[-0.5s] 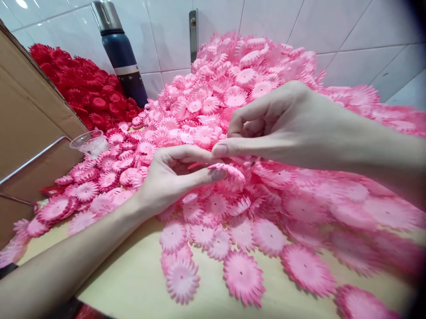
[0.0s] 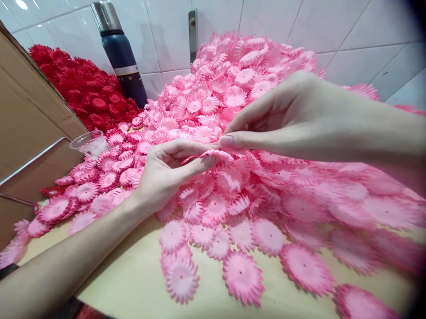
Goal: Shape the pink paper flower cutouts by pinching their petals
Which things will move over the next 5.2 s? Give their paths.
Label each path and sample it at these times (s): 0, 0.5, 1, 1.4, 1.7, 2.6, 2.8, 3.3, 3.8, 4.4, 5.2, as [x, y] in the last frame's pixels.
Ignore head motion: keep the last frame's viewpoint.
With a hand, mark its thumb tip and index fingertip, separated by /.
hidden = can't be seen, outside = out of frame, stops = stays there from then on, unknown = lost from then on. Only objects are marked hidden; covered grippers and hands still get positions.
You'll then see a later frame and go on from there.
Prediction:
small pink paper flower cutout stack: [220, 157] [220, 151] [229, 140] [224, 152] [223, 153] [222, 153] [218, 153] [218, 159] [220, 163] [222, 166] [215, 165]
left hand: [219, 161]/[216, 153] [215, 159]/[211, 152] [217, 158]/[216, 143] [226, 172]/[224, 153] [217, 156]/[221, 154] [216, 160]/[214, 151] [217, 164]/[220, 149] [227, 172]/[225, 167] [230, 180]/[231, 161] [222, 158]/[212, 158] [215, 163]/[206, 154]

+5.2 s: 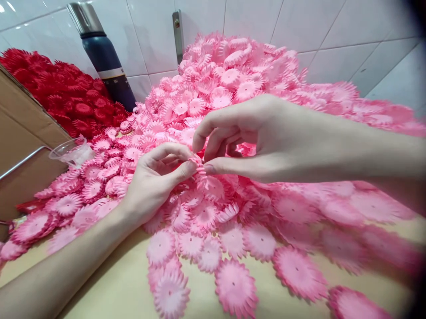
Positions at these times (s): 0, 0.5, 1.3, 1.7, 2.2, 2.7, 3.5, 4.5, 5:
small pink paper flower cutout stack: [201, 173] [200, 171] [199, 146] [207, 161] [207, 164] [207, 163] [207, 162] [201, 162] [198, 163]
left hand: [200, 171]/[191, 161] [200, 169]/[192, 162] [201, 163]/[192, 162] [203, 164]/[199, 162] [206, 174]/[207, 159] [215, 189]/[204, 176] [199, 178]/[202, 158] [210, 185]/[204, 167] [204, 177]/[204, 172]

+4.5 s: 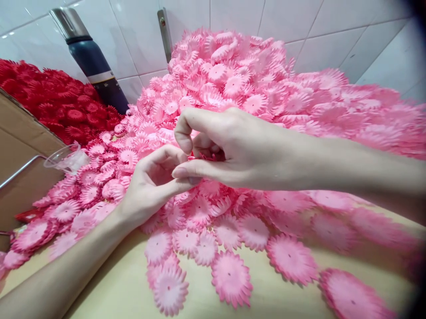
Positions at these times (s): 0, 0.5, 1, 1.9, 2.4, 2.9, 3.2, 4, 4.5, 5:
small pink paper flower cutout stack: [189, 159] [186, 159] [188, 159] [180, 150] [175, 148] [182, 146] [186, 151] [176, 143] [182, 152] [186, 153]
left hand: [200, 181]/[194, 164] [193, 173]/[194, 168] [189, 164]/[191, 158] [184, 155]/[184, 153] [180, 151]/[178, 153] [186, 158]/[178, 168] [184, 157]/[183, 159] [174, 150]/[173, 154] [191, 162]/[186, 163] [186, 157]/[186, 157]
right hand: [185, 167]/[193, 156] [177, 170]/[186, 155] [188, 163]/[183, 156] [195, 157]/[181, 145] [211, 151]/[175, 139] [197, 155]/[214, 162] [211, 154]/[237, 157] [219, 129]/[222, 132] [195, 162]/[208, 169] [218, 125]/[249, 131]

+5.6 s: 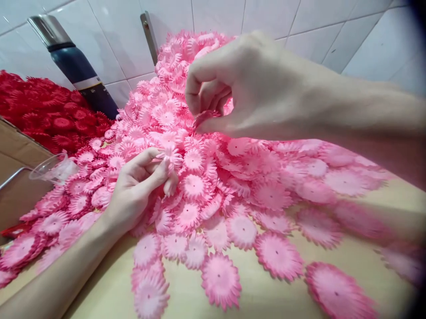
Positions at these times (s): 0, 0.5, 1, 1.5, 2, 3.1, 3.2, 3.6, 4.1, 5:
small pink paper flower cutout stack: [169, 156] [168, 151] [167, 154] [165, 163] [151, 149] [148, 152] [159, 150] [146, 144] [158, 148] [154, 150]
left hand: [176, 165]/[171, 167] [173, 162]/[166, 164] [177, 164]/[170, 164] [183, 177]/[179, 163] [164, 166]/[148, 154] [160, 160]/[151, 155] [164, 160]/[157, 160] [153, 150]/[145, 151] [167, 162]/[155, 164] [163, 162]/[153, 155]
right hand: [212, 125]/[203, 120] [204, 132]/[191, 135] [191, 128]/[180, 128] [167, 162]/[193, 151] [196, 152]/[173, 146] [200, 135]/[190, 147] [199, 135]/[186, 146] [210, 90]/[201, 85] [198, 134]/[186, 146] [203, 122]/[186, 128]

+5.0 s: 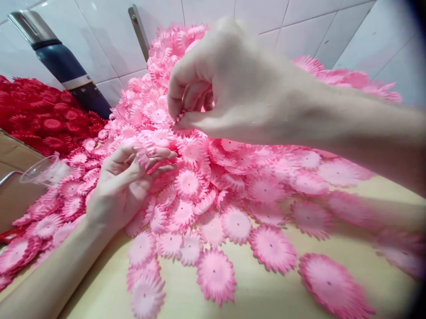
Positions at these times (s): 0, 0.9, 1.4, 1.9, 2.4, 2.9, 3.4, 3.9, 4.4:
small pink paper flower cutout stack: [143, 149] [144, 154] [145, 151] [129, 148] [149, 150] [155, 155] [162, 160] [165, 148] hidden
right hand: [191, 118]/[174, 125] [164, 147]/[179, 138] [157, 156]/[184, 140] [167, 131]/[183, 131] [165, 152]/[172, 149] [179, 138]/[177, 135] [145, 176]/[185, 167] [181, 153]/[164, 149] [199, 130]/[180, 128]

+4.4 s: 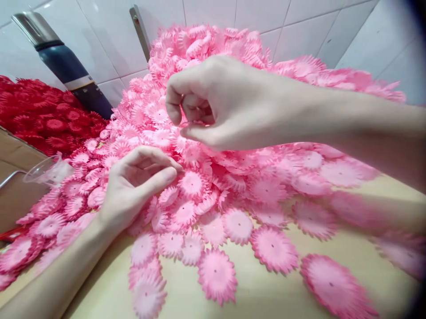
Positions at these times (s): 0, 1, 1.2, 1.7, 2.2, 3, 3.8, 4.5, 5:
large dark-edged pink flower cutout: [217, 276] [217, 276] [217, 276] [216, 277] [206, 250] hidden hidden hidden hidden
pale pink flower cutout: [237, 226] [228, 217] [211, 197] hidden hidden hidden hidden hidden hidden
thin light pink flower cutout: [213, 229] [213, 229] [199, 214] hidden hidden hidden hidden hidden hidden
large dark-edged pink flower cutout: [275, 248] [261, 248] [250, 245] stops
small pink flower cutout: hidden [159, 162] [162, 165] [163, 165] [164, 166] [157, 144] [161, 152] [160, 159] [168, 154]
left hand: [178, 174]/[174, 165] [168, 162]/[166, 156] [171, 165]/[167, 155] [174, 166]/[168, 156] [173, 166]/[169, 155] [156, 155]/[146, 142] [175, 167]/[158, 136] [165, 164]/[159, 151] [160, 159]/[163, 163]
right hand: [201, 130]/[182, 128] [226, 214]/[251, 214] [222, 201]/[225, 204] [251, 271]/[240, 258] [242, 254]/[260, 256] [172, 151]/[177, 149] [173, 156]/[169, 157] [185, 157]/[164, 164] [181, 142]/[180, 148]

